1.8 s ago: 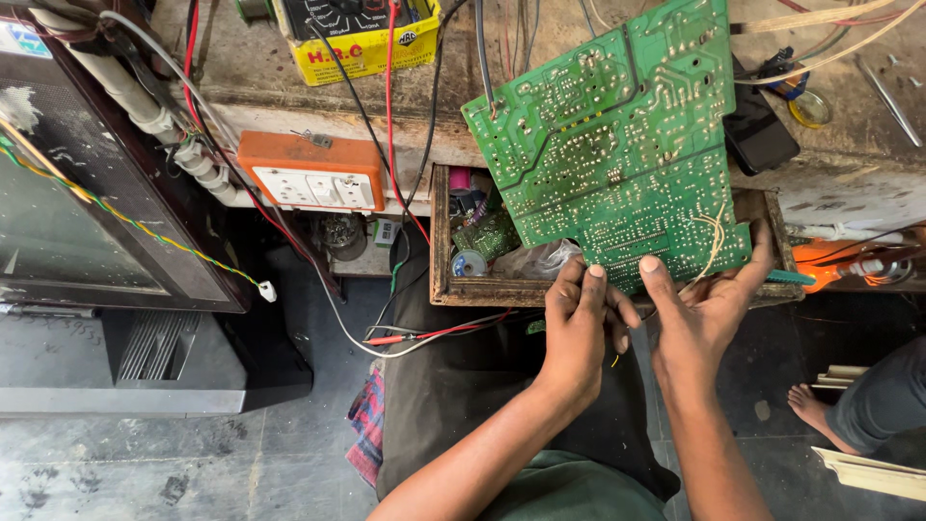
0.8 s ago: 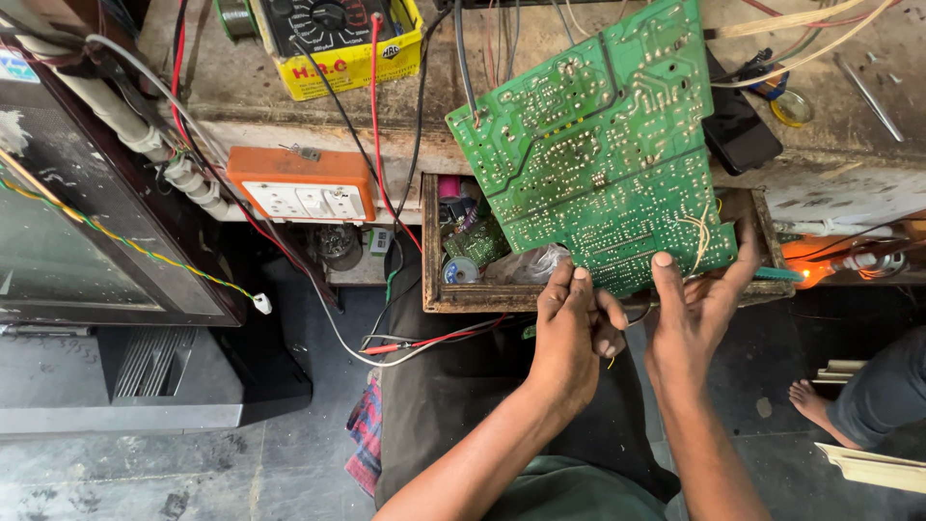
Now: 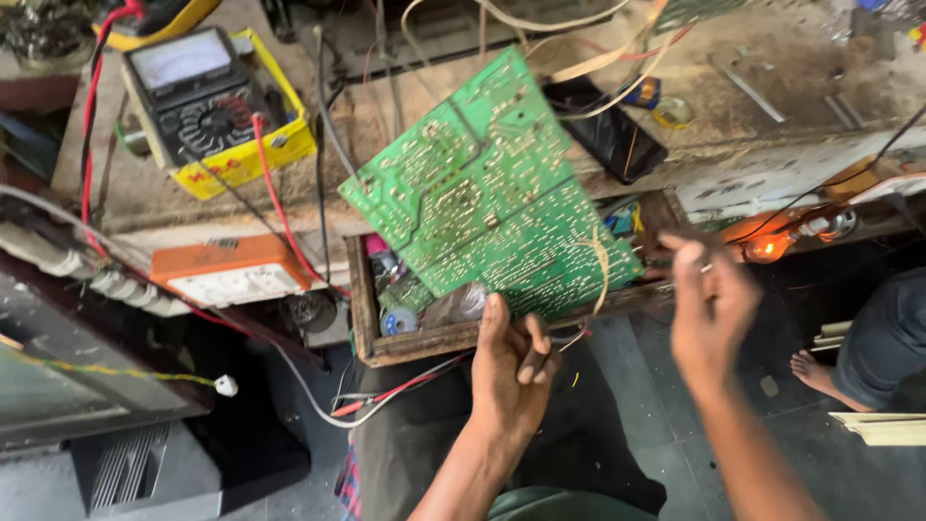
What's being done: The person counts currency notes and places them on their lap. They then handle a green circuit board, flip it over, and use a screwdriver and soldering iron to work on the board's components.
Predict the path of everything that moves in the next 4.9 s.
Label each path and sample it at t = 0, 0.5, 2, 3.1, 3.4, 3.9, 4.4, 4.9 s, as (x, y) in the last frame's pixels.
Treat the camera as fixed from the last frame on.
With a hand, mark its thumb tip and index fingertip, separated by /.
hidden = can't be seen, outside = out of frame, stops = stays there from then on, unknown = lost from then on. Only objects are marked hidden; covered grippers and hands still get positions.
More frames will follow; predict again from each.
metal tweezers: (752, 94) (753, 92) (723, 57) (773, 59) (713, 250) (603, 309) stops
left hand: (486, 295)/(518, 310) (520, 297)/(526, 297) (524, 297)/(526, 290) (530, 298)/(529, 292) (532, 293)/(528, 289) (529, 297)/(527, 294) stops
right hand: (678, 242)/(675, 229) (757, 90)/(768, 88) (689, 66)/(693, 79) (739, 72)/(740, 80) (706, 254)/(705, 242) (597, 304)/(596, 289) (596, 305)/(594, 290) (589, 307)/(590, 296)

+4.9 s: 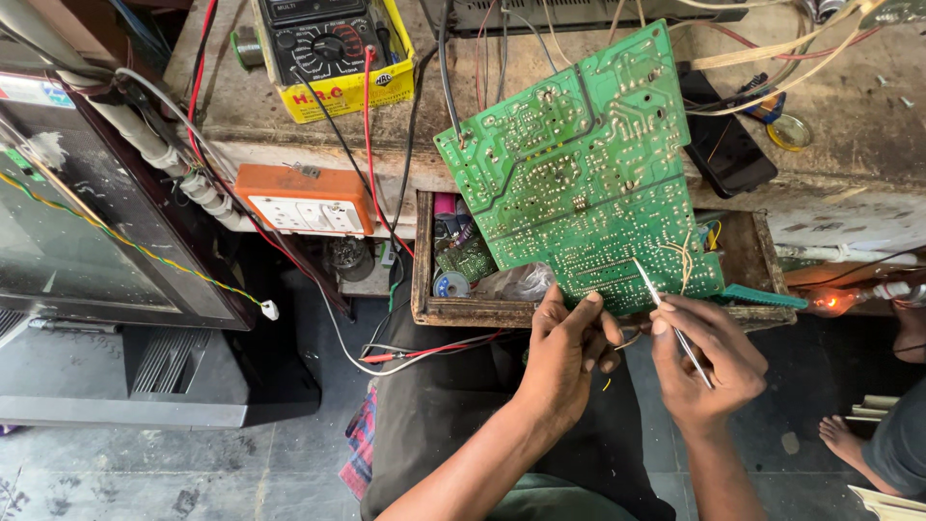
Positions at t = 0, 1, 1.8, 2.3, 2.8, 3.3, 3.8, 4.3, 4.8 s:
metal tweezers: (674, 324) (627, 332) (634, 330) (653, 327) (659, 326) (667, 323) (671, 318) (678, 321) (716, 312)
right hand: (661, 317)/(665, 305) (618, 332)/(618, 312) (626, 322)/(629, 307) (645, 321)/(656, 306) (648, 323)/(655, 312) (650, 315)/(659, 304) (653, 310)/(657, 303) (668, 312)/(670, 303) (709, 308)/(700, 302)

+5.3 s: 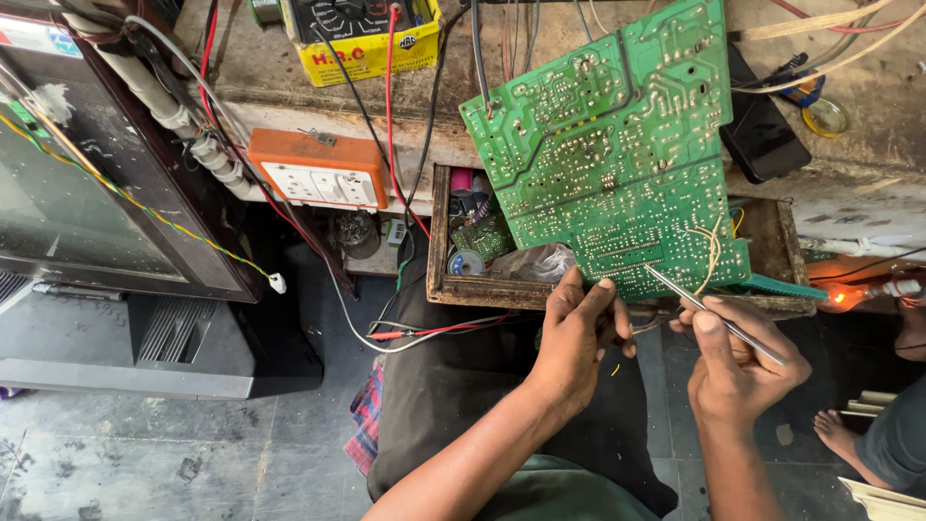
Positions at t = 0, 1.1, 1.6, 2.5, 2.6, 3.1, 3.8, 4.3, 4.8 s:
metal tweezers: (716, 316) (702, 307) (679, 304) (690, 311) (691, 314) (696, 312) (680, 310) (687, 311) (668, 318)
right hand: (708, 314)/(711, 303) (689, 306)/(697, 296) (671, 309)/(679, 295) (688, 309)/(688, 294) (686, 311)/(687, 296) (697, 307)/(693, 297) (682, 307)/(681, 298) (678, 313)/(680, 298) (669, 319)/(672, 307)

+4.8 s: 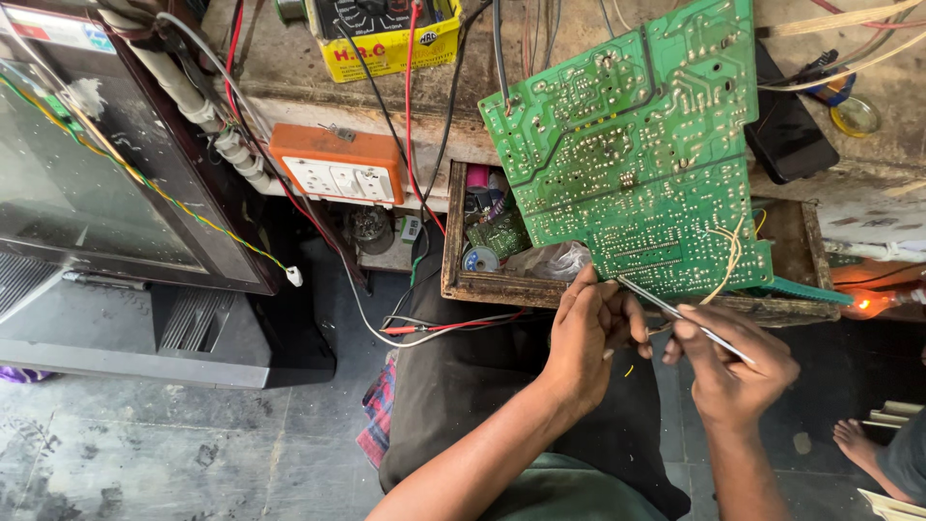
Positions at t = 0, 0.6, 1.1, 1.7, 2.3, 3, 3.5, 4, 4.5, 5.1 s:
metal tweezers: (686, 320) (684, 304) (730, 301) (762, 300) (737, 319) (742, 316) (738, 317) (722, 316) (713, 319) (721, 320)
right hand: (686, 321)/(690, 309) (685, 308)/(688, 297) (725, 302)/(732, 291) (748, 306)/(756, 299) (729, 321)/(736, 315) (737, 319)/(741, 315) (731, 321)/(738, 316) (716, 321)/(722, 311) (713, 321)/(716, 306) (721, 314)/(719, 306)

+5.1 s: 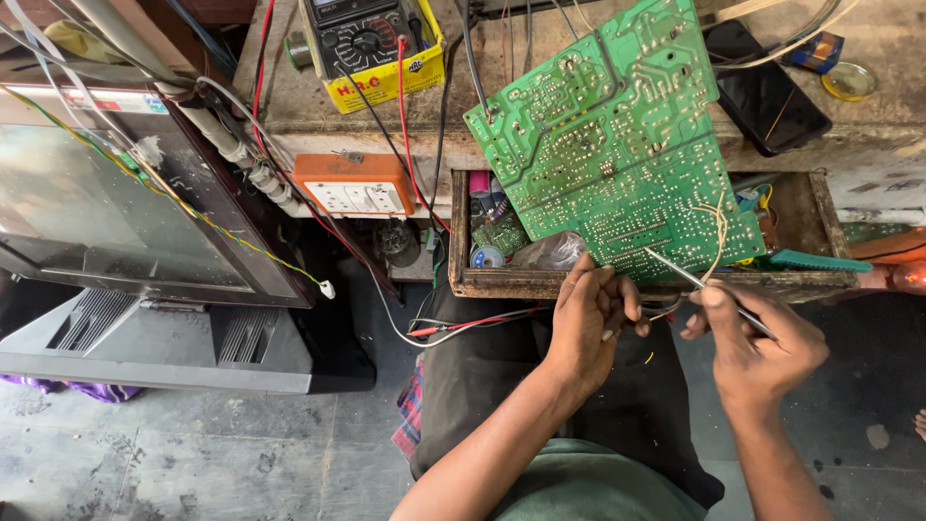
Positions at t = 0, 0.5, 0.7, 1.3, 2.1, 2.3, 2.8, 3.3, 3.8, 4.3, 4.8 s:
green circuit board: (612, 142) (611, 142) (611, 142) (610, 143) (612, 142) (613, 140) (612, 140) (616, 137) (618, 161) (637, 151) (628, 139)
metal tweezers: (710, 294) (710, 294) (695, 293) (691, 297) (691, 293) (676, 282) (682, 280) (687, 276) (848, 279) (759, 283) (706, 270)
left hand: (605, 267)/(623, 254) (603, 267)/(622, 257) (602, 267)/(623, 256) (602, 265)/(620, 258) (604, 267)/(621, 258) (603, 268)/(621, 259) (595, 257)/(624, 263) (591, 248)/(621, 276) (600, 252)/(622, 265) (614, 281)/(613, 250) (630, 301)/(605, 245)
right hand: (709, 287)/(709, 280) (710, 287)/(707, 281) (694, 291)/(696, 283) (692, 293)/(696, 283) (692, 290)/(695, 278) (681, 282)/(688, 271) (677, 286)/(684, 270) (689, 281)/(693, 266) (840, 284)/(850, 276) (727, 275)/(787, 217) (688, 244)/(702, 191)

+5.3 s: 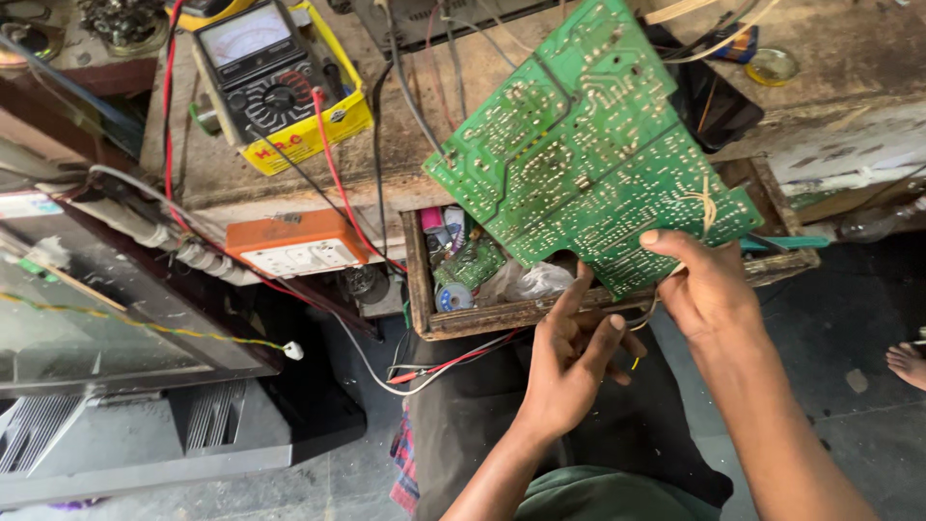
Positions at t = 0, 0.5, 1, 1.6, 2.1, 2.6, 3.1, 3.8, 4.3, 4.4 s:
green circuit board: (590, 152) (609, 159) (627, 157) (602, 165) stops
metal tweezers: (680, 268) (689, 269) (739, 272) (810, 277) (830, 260) hidden hidden hidden hidden hidden
yellow and red soldering iron: hidden hidden hidden hidden hidden hidden hidden (896, 311) (746, 347) (746, 338)
green solder wire spool: (205, 116) (205, 116) (205, 116) (205, 116) (205, 116) hidden hidden (229, 142) (645, 372) (658, 363)
left hand: (619, 320)/(586, 260) (623, 333)/(590, 269) (495, 316)/(491, 290) outside (358, 239)/(352, 196) (216, 174)/(167, 122) (221, 150)/(201, 95) (230, 160)/(218, 121) (662, 376)/(624, 359) (695, 383)/(654, 364)
right hand: (651, 239)/(670, 187) (657, 240)/(679, 179) (705, 257)/(694, 226) (836, 294)/(845, 255) (881, 285)/(897, 260) outside (795, 221)/(766, 202) outside/(841, 346) (672, 412)/(729, 398) (681, 395)/(720, 385)

